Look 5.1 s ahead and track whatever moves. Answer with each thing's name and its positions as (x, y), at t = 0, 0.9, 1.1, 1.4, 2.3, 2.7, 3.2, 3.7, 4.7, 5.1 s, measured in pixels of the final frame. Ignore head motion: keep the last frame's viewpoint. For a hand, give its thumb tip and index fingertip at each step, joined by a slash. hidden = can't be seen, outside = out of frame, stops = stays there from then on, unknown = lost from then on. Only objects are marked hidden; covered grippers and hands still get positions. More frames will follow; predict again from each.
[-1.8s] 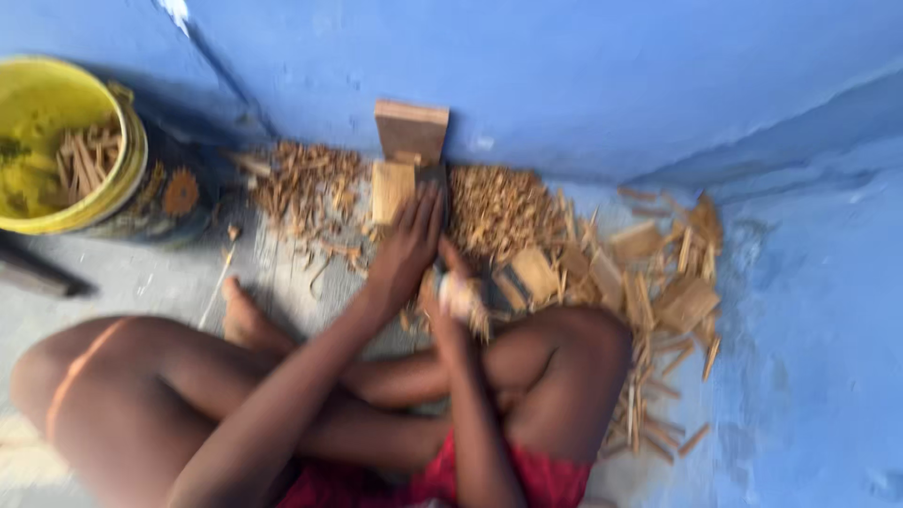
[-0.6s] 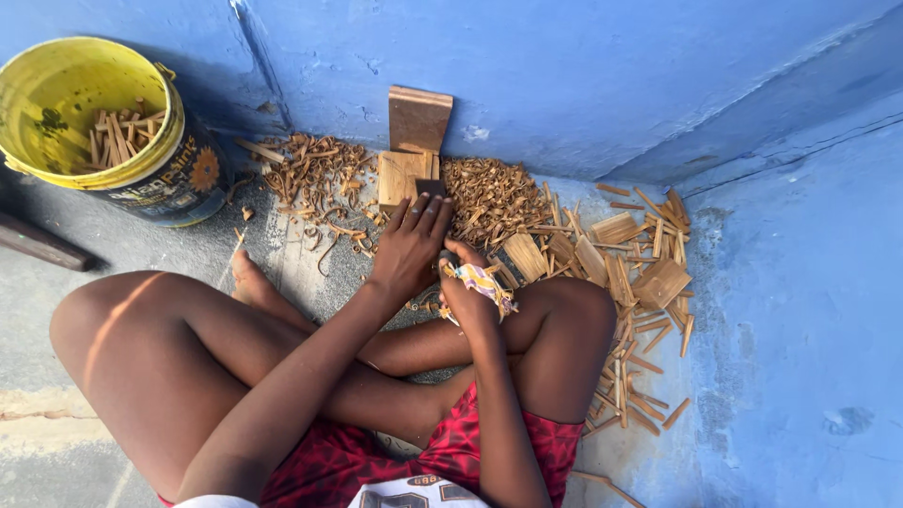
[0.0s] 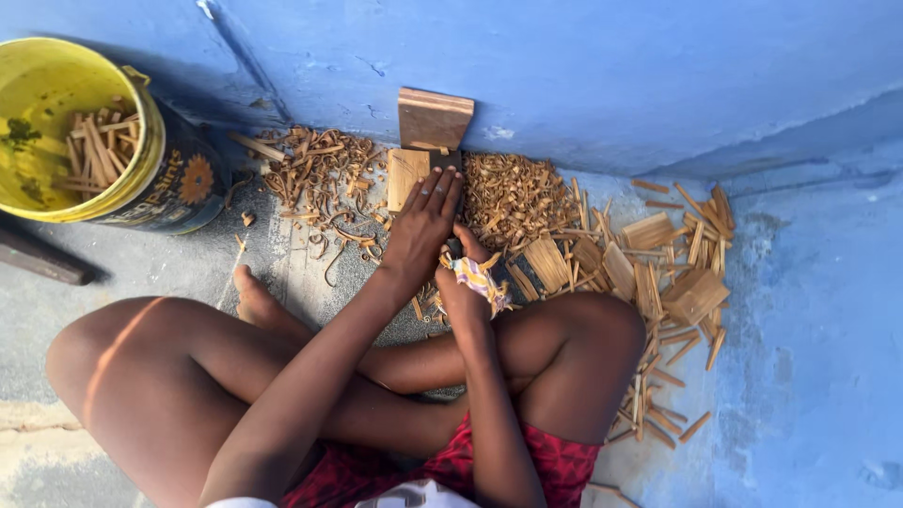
wide chisel with dark blade and grey handle: (449, 214) (484, 239) (468, 244) (464, 247) (439, 252) (440, 230) (443, 211) (489, 235) (447, 233) (449, 231)
left hand: (427, 226)/(455, 169) (429, 192)/(423, 165) (429, 195)/(424, 177) (429, 191)/(423, 180) (424, 254)/(437, 211) (430, 254)/(440, 187) (432, 226)/(443, 166) (411, 170)/(406, 140) (434, 253)/(447, 202) (437, 254)/(453, 195)
right hand: (443, 264)/(451, 225) (488, 257)/(489, 229) (473, 264)/(472, 239) (470, 264)/(468, 240) (449, 282)/(452, 255) (444, 269)/(445, 240) (445, 248)/(452, 222) (491, 252)/(493, 228) (455, 281)/(455, 244) (444, 283)/(451, 253)

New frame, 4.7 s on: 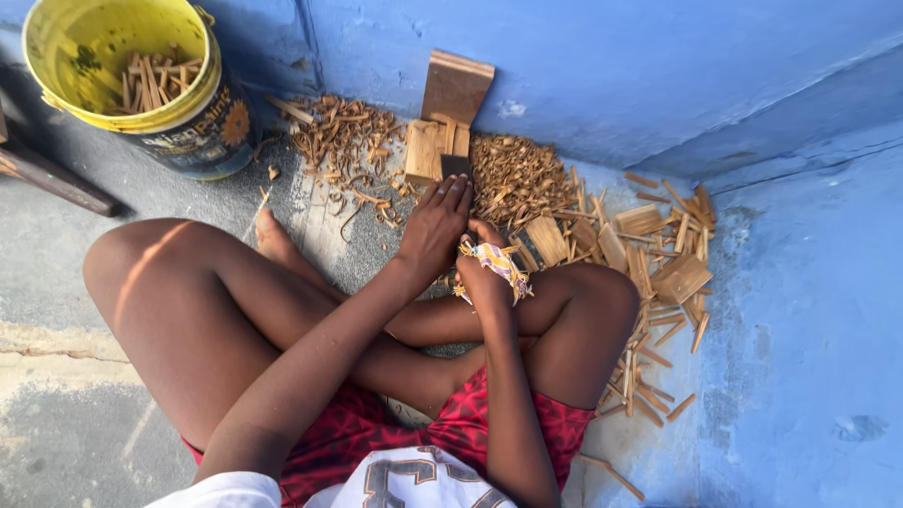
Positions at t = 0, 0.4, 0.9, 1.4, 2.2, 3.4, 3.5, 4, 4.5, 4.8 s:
wide chisel with dark blade and grey handle: (460, 212) (461, 211) (464, 196) (460, 200) (501, 213) (471, 229) (469, 230) (462, 228) (460, 224) (461, 213)
left hand: (446, 229)/(463, 181) (449, 229)/(469, 174) (455, 218)/(470, 166) (450, 227)/(465, 167) (455, 198)/(463, 158) (444, 176)/(429, 137) (443, 177)/(426, 134) (458, 238)/(467, 188) (449, 224)/(468, 175) (450, 216)/(473, 165)
right hand: (464, 258)/(465, 223) (452, 261)/(461, 233) (461, 240)/(468, 208) (452, 226)/(464, 210) (505, 228)/(509, 211) (477, 245)/(477, 224) (475, 245)/(474, 226) (465, 246)/(467, 232) (453, 254)/(456, 238) (457, 232)/(461, 222)

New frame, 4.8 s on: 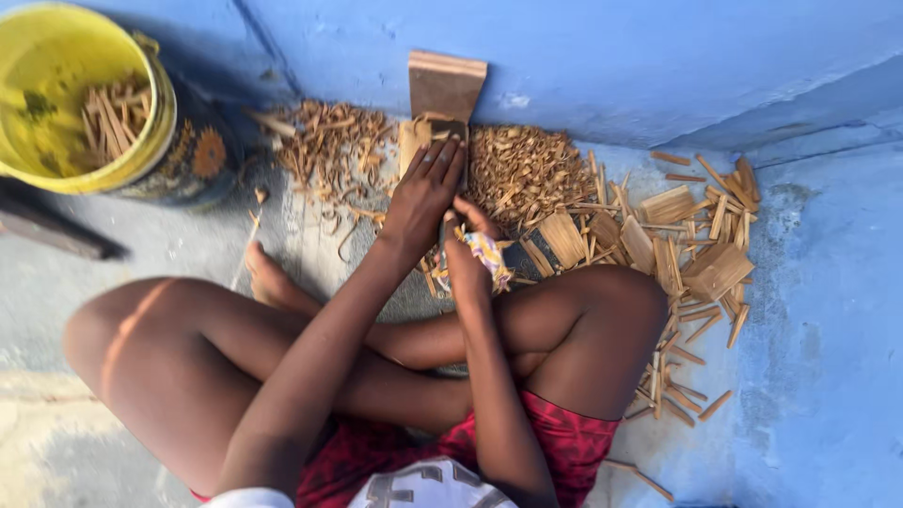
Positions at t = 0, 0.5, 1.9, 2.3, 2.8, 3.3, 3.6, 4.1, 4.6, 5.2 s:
wide chisel with dark blade and grey handle: (450, 193) (471, 195) (452, 205) (453, 194) (458, 193) (474, 207) (478, 210) (470, 211) (481, 213) (466, 210)
left hand: (438, 197)/(460, 140) (455, 190)/(436, 109) (444, 233)/(459, 170) (444, 222)/(463, 149) (444, 187)/(447, 130) (437, 156)/(432, 129) (438, 148)/(428, 134) (441, 155)/(429, 146) (442, 161)/(431, 153) (457, 219)/(469, 171)
right hand: (448, 215)/(452, 202) (477, 218)/(479, 195) (453, 231)/(452, 212) (447, 223)/(451, 204) (467, 212)/(465, 191) (483, 222)/(477, 201) (487, 224)/(482, 203) (480, 225)/(475, 205) (490, 225)/(485, 206) (485, 232)/(480, 215)

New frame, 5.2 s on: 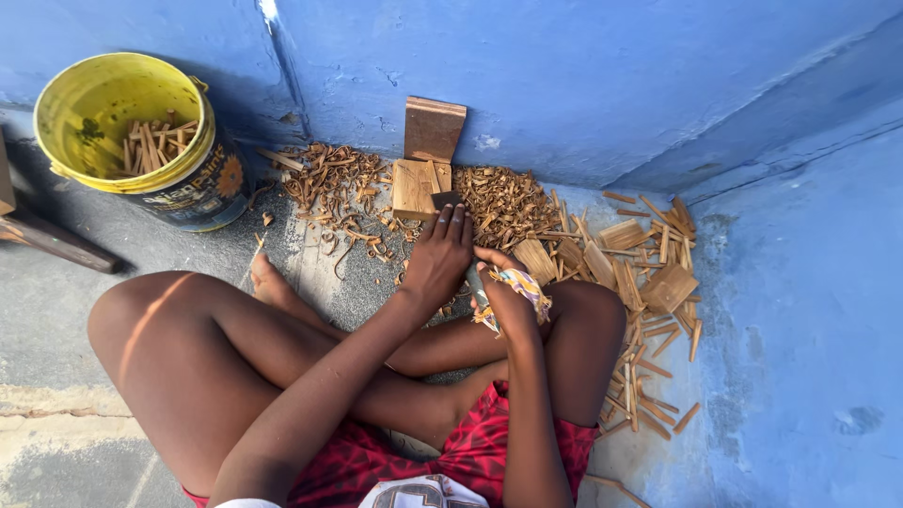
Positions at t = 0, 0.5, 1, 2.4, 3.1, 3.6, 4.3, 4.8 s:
wide chisel with dark blade and grey handle: (460, 246) (462, 246) (453, 223) (471, 241) (465, 242) (506, 229) (484, 227) (475, 234)
thin wooden stick: (435, 178) (435, 178) hidden (429, 172) (416, 179) (438, 187) (434, 132) (451, 106)
left hand: (452, 254)/(463, 211) (458, 262)/(463, 209) (438, 238)/(453, 187) (432, 193)/(426, 168) (398, 180)/(402, 175) (423, 194)/(424, 188) (428, 149)/(427, 135) (438, 147)/(442, 116)
right hand: (478, 265)/(472, 251) (470, 271)/(466, 258) (456, 273)/(459, 245) (488, 258)/(479, 240) (472, 256)/(469, 239) (501, 249)/(508, 227) (498, 258)/(492, 218) (483, 273)/(485, 229)

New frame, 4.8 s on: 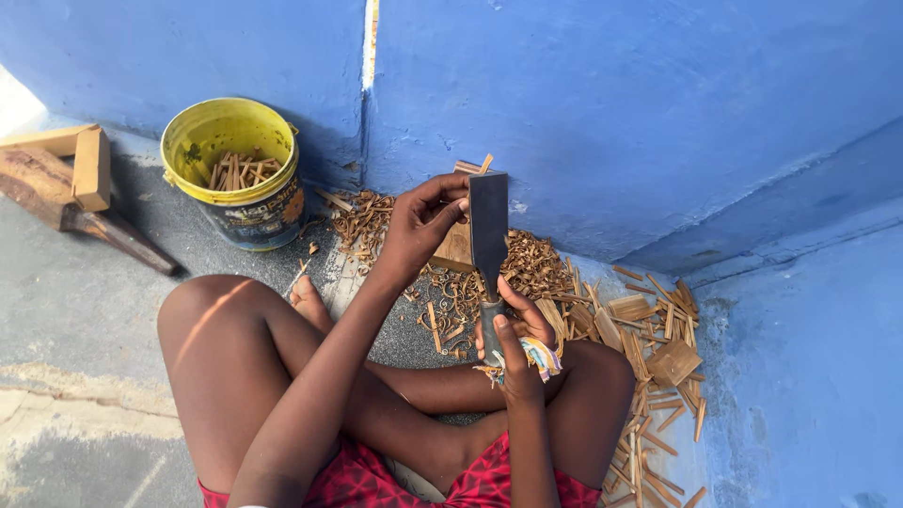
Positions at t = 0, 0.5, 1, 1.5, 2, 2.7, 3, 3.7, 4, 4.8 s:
wide chisel with dark blade and grey handle: (491, 282) (488, 288) (710, 316) (568, 309) (549, 302) (510, 313) (486, 304) (417, 280) (419, 298) (507, 310)
thin wooden stick: (480, 175) (486, 178) (503, 206) (421, 152) hidden hidden hidden hidden hidden hidden
thin wooden stick: (628, 272) (628, 272) (628, 272) (628, 272) (628, 272) (628, 272) (628, 272) (643, 258) (603, 247) (463, 207)
left hand: (467, 206)/(472, 182) (472, 220)/(479, 199) (494, 231)/(503, 213) (404, 180)/(405, 162) (280, 163)/(255, 149) (414, 272)/(422, 250) (411, 378)/(412, 363) (608, 273)/(628, 264) (587, 273)/(592, 269) (451, 224)/(446, 213)
right hand: (496, 317)/(500, 279) (491, 325)/(500, 285) (687, 355)/(721, 323) (572, 330)/(578, 309) (548, 331)/(558, 304) (510, 344)/(509, 307) (479, 341)/(487, 302) (407, 326)/(428, 307) (442, 314)/(462, 295) (487, 331)/(505, 306)

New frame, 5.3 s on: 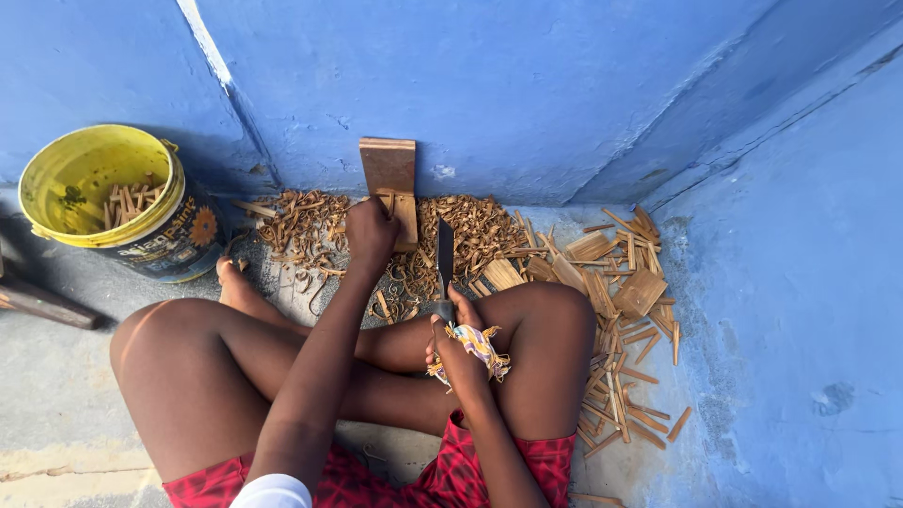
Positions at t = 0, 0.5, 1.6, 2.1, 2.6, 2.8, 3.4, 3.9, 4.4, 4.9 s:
wide chisel with dark blade and grey handle: (444, 289) (444, 288) (439, 294) (438, 292) (428, 275) (414, 273) (413, 281) (410, 282) (409, 279) (415, 269)
left hand: (392, 221)/(385, 217) (402, 221)/(394, 222) (400, 216)/(395, 220) (398, 208)/(390, 216) (374, 265)/(365, 217) (388, 286)/(396, 236) (408, 276)/(409, 242) (404, 280)/(406, 244) (402, 277)/(406, 242) (408, 276)/(418, 238)
right hand: (432, 318)/(447, 286) (433, 319)/(448, 287) (428, 326)/(444, 288) (429, 323)/(444, 285) (429, 303)/(431, 273) (419, 300)/(420, 269) (412, 309)/(417, 284) (409, 316)/(413, 290) (402, 311)/(407, 286) (412, 302)/(419, 279)

